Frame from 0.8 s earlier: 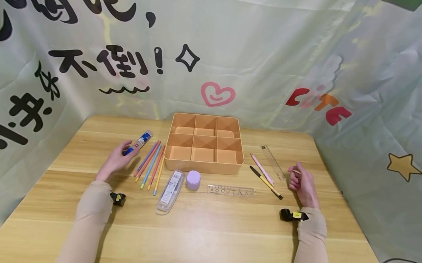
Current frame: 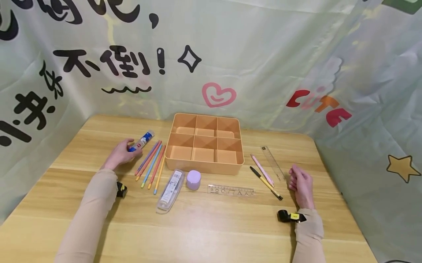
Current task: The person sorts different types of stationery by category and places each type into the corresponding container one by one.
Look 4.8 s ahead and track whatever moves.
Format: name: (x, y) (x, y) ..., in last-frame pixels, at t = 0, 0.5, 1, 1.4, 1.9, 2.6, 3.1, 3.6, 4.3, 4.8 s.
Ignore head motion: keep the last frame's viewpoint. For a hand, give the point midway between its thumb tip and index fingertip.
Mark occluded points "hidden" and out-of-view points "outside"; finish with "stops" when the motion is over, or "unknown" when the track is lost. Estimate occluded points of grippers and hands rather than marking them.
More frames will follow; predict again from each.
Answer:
blue and white glue stick: (141, 142) (142, 143) (140, 142) (137, 140) (133, 139) (132, 134) (138, 130) (147, 127) (161, 123) (166, 124)
left hand: (139, 146) (138, 145) (137, 144) (134, 140) (129, 138) (129, 132) (135, 128) (144, 125) (159, 121) (165, 122)

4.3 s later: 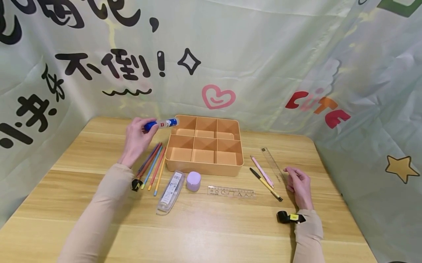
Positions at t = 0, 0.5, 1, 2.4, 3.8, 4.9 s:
blue and white glue stick: (161, 125) (166, 126) (169, 126) (175, 131) (182, 131) (182, 131)
left hand: (159, 123) (165, 124) (169, 125) (176, 128) (172, 143) (180, 150)
right hand: (290, 170) (290, 170) (290, 169) (290, 170) (286, 164) (256, 157)

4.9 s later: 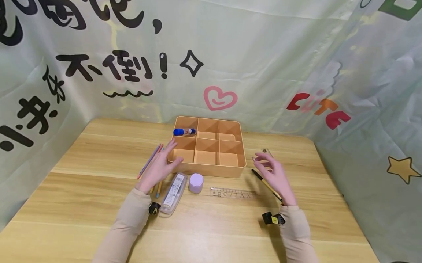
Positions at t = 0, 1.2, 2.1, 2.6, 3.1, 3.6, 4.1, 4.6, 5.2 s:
small purple cylindrical sharpener: (196, 183) (196, 183) (194, 184) (194, 184) (196, 182) (202, 175) (207, 161) (211, 145) (212, 132)
right hand: (258, 159) (204, 179) (193, 186) (192, 186) (193, 184) (201, 176) (207, 160) (211, 144) (213, 130)

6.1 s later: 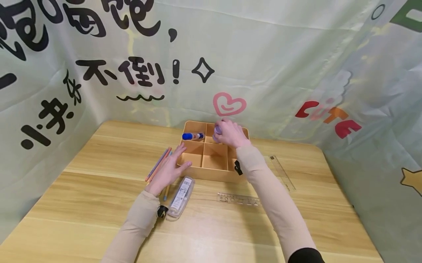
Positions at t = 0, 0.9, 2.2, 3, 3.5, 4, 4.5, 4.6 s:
right hand: (218, 131) (219, 137) (215, 135) (219, 147) (241, 157) (256, 170) (264, 188) (265, 192)

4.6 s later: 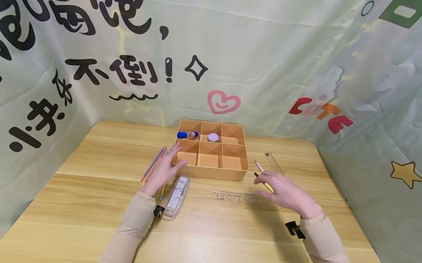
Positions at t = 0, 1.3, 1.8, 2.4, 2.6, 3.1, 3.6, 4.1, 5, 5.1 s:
clear patterned ruler: (237, 197) (237, 197) (235, 196) (236, 196) (236, 196) (237, 197) (239, 193) (249, 179) (264, 153) (265, 153)
right hand: (259, 189) (258, 205) (257, 201) (258, 202) (258, 202) (258, 202) (261, 198) (270, 188) (287, 162) (288, 161)

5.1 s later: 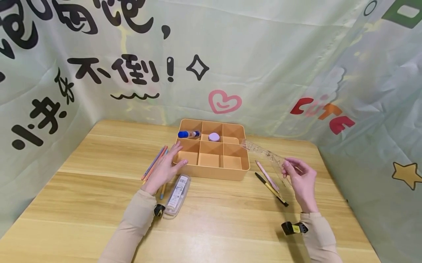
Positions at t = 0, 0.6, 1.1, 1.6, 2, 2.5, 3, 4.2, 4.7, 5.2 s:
clear patterned ruler: (266, 153) (265, 142) (264, 145) (263, 141) (259, 138) (250, 138) (241, 140) stops
right hand: (289, 161) (292, 143) (288, 137) (288, 132) (285, 129) (274, 129) (263, 132) (259, 140) (264, 149) (265, 155)

